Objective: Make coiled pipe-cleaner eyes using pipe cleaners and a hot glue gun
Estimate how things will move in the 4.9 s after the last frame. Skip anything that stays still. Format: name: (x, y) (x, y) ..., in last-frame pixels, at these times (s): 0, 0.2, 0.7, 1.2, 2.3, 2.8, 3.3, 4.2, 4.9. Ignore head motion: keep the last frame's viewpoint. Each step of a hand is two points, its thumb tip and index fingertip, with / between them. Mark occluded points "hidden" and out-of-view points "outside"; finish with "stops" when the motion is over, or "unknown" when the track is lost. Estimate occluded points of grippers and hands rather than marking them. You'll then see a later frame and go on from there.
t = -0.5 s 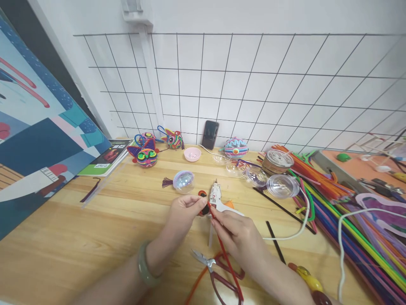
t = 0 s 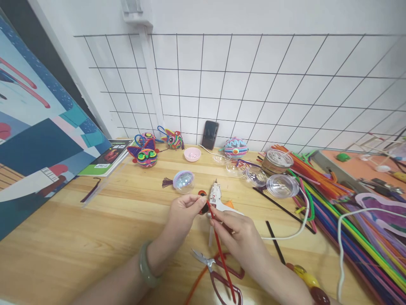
black coil with red pipe cleaner tail: (210, 208) (210, 208) (211, 210) (213, 211) (212, 213) (209, 212) (206, 210) (209, 230) (209, 240)
red-handled scissors: (219, 271) (219, 271) (219, 271) (219, 271) (219, 271) (219, 271) (219, 271) (255, 274) (251, 270)
left hand: (209, 199)/(209, 203) (210, 199)/(209, 204) (212, 201)/(212, 207) (214, 205)/(215, 209) (213, 206)/(214, 212) (209, 202)/(209, 207) (206, 202)/(206, 205) (215, 223)/(213, 226) (215, 235)/(212, 237)
right hand: (215, 221)/(205, 215) (215, 222)/(205, 214) (213, 216)/(207, 216) (210, 213)/(211, 222) (210, 215)/(212, 226) (257, 184)/(251, 180) (227, 275)/(222, 276) outside/(234, 265) (249, 296)/(232, 268)

